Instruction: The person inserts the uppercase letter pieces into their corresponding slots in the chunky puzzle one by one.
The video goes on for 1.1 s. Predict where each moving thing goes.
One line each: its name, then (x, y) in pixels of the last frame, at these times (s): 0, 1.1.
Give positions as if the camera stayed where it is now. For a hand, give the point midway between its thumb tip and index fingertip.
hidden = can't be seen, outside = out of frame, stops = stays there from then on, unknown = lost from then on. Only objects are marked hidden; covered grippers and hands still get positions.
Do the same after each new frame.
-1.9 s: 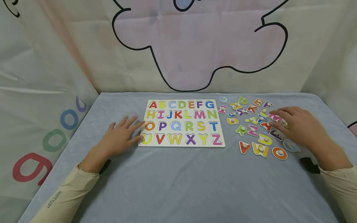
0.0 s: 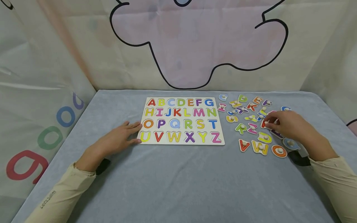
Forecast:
red letter A piece: (265, 124) (206, 111)
right hand: (269, 125) (210, 112)

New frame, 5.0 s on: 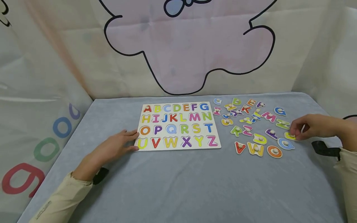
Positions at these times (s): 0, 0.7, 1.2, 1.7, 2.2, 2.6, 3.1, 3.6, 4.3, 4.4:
yellow letter B piece: (291, 136) (289, 134) (273, 127) (256, 126) (219, 128) (204, 133) stops
right hand: (297, 138) (292, 135) (278, 128) (261, 128) (224, 129) (209, 134) (207, 135) stops

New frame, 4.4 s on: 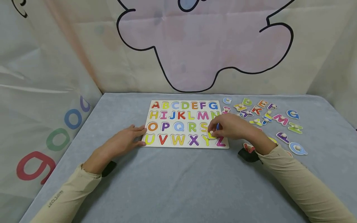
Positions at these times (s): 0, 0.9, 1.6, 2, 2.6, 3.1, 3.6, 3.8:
yellow letter B piece: (212, 135) (199, 125) (171, 112) (166, 105) stops
right hand: (214, 135) (200, 124) (172, 111) (167, 104) (166, 105) (171, 102) (205, 87) (220, 91)

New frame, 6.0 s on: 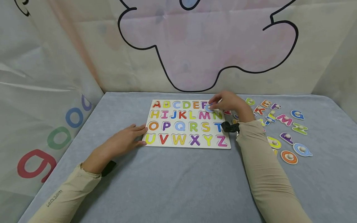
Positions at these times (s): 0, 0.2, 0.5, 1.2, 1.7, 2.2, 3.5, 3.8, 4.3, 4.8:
light blue letter C piece: (209, 108) (209, 108) (209, 108) (183, 107) (176, 105) stops
right hand: (212, 107) (212, 107) (211, 108) (184, 107) (178, 105) (178, 106) (247, 93) (252, 99) (255, 102) (255, 101)

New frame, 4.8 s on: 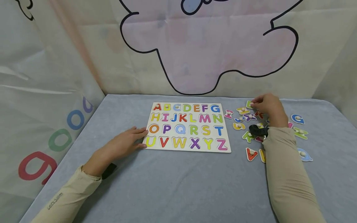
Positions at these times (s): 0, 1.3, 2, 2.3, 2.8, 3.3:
green letter D piece: (250, 105) (199, 97) (187, 108) stops
right hand: (256, 105) (203, 98) (189, 108) (189, 109) (189, 109) (197, 100)

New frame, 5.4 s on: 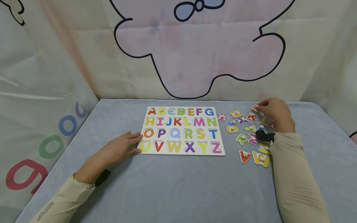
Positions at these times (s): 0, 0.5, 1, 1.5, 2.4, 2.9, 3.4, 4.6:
orange letter E piece: (255, 108) (251, 105) (243, 101) (234, 100) (206, 120) (207, 122) (203, 117) (190, 111)
right hand: (262, 109) (256, 105) (247, 101) (237, 100) (208, 120) (209, 122) (203, 117) (202, 107)

